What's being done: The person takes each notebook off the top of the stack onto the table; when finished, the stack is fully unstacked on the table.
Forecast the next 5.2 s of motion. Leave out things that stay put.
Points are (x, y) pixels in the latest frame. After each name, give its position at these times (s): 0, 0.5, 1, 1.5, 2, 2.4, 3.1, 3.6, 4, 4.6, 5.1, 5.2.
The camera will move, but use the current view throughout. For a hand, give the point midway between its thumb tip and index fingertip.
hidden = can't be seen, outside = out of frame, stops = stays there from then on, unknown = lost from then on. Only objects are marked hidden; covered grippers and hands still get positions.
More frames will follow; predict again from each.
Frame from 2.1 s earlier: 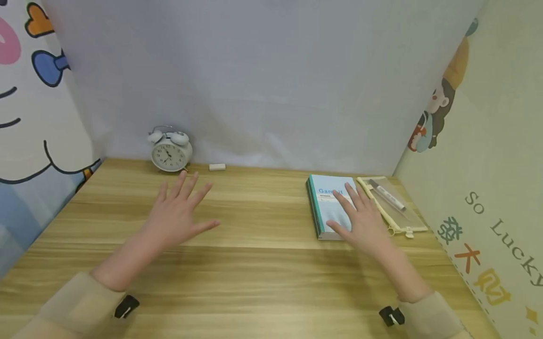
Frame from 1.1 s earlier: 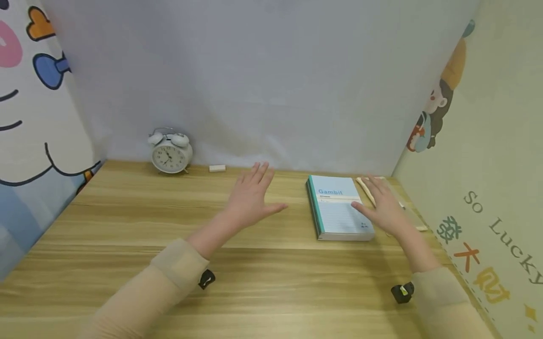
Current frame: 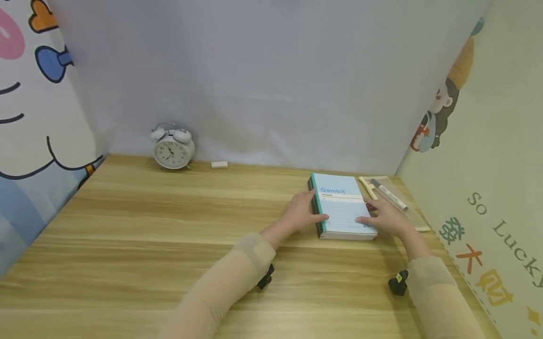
light blue Gambit notebook: (343, 202) (341, 203) (343, 197) (338, 196) (324, 190) (306, 196) (282, 205) (280, 209) stops
left hand: (315, 200) (316, 203) (320, 202) (313, 198) (297, 192) (279, 199) (257, 206) (254, 208) (261, 199) (293, 198) (313, 204) (314, 204)
right hand: (351, 205) (350, 206) (349, 203) (347, 199) (333, 196) (317, 203) (295, 212) (292, 217) (300, 207) (339, 197) (350, 203) (350, 204)

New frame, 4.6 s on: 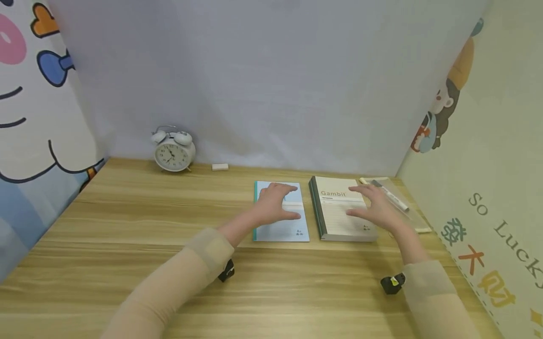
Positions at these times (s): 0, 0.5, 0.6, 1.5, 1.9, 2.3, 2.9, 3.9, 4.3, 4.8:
cream Gambit notebook: (343, 205) (343, 205) (343, 205) (341, 205) (340, 205) (341, 205) (336, 203) (300, 189) (272, 185) (239, 192)
left hand: (294, 200) (314, 205) (315, 205) (318, 209) (318, 209) (317, 209) (312, 213) (274, 194) (245, 192) (217, 196)
right hand: (340, 198) (351, 204) (351, 205) (350, 207) (350, 208) (346, 210) (341, 210) (316, 198) (290, 198) (260, 203)

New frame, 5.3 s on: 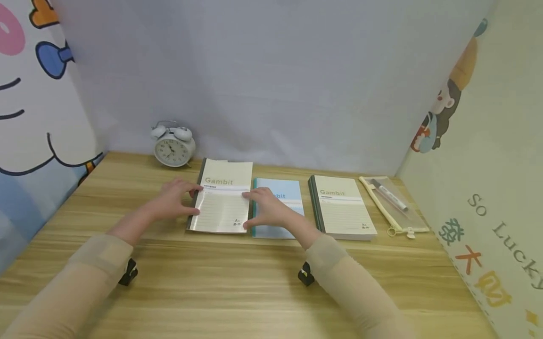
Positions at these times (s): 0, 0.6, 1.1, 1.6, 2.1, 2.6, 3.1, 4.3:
left hand: (202, 199) (199, 204) (202, 200) (221, 194) (252, 194) (287, 198) (312, 210) (318, 210)
right hand: (241, 208) (236, 212) (239, 209) (261, 204) (310, 193) (343, 196) (351, 203) (349, 208)

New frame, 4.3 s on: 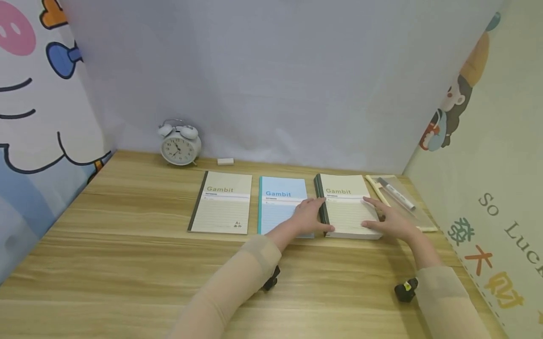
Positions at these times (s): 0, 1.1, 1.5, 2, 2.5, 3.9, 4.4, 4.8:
cream Gambit notebook: (347, 203) (341, 192) (333, 185) (316, 171) (286, 164) (199, 176) (179, 185) (168, 192)
left hand: (324, 209) (312, 200) (304, 192) (289, 181) (258, 175) (173, 185) (161, 195) (152, 201)
right hand: (355, 207) (346, 193) (342, 187) (327, 181) (303, 179) (220, 196) (199, 203) (187, 208)

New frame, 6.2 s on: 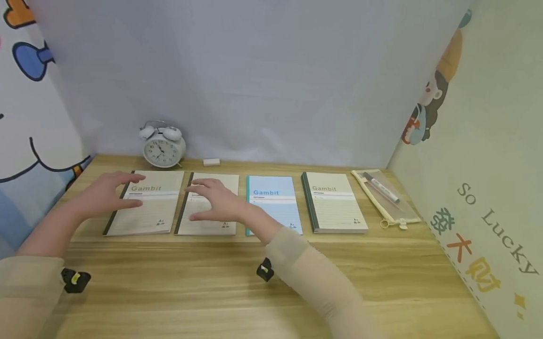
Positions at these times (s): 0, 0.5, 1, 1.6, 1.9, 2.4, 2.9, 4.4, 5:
cream Gambit notebook: (333, 201) (333, 201) (333, 201) (333, 201) (333, 201) (333, 201) (333, 200) (328, 199) (320, 183)
left hand: (150, 189) (184, 180) (234, 176) (289, 192) (300, 195) (310, 202) (313, 206) (302, 203) (295, 187)
right hand: (190, 201) (238, 183) (298, 176) (342, 184) (347, 190) (346, 199) (343, 202) (340, 202) (333, 189)

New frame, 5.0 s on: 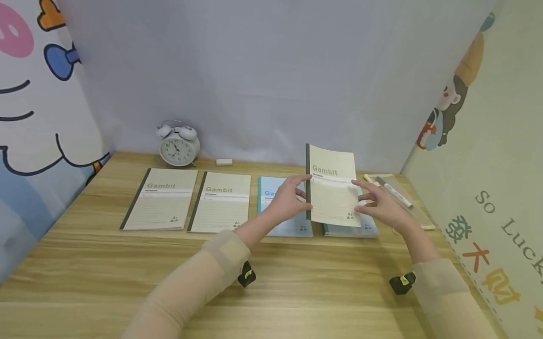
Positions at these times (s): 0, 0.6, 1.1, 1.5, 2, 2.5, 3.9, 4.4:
cream Gambit notebook: (333, 186) (319, 168) (295, 151) (263, 152) (226, 176) (181, 209) (128, 280) (127, 279)
left hand: (307, 189) (292, 171) (264, 159) (232, 156) (196, 170) (159, 192) (116, 259) (118, 249)
right hand: (345, 192) (334, 178) (315, 163) (288, 163) (253, 173) (215, 211) (171, 285) (175, 285)

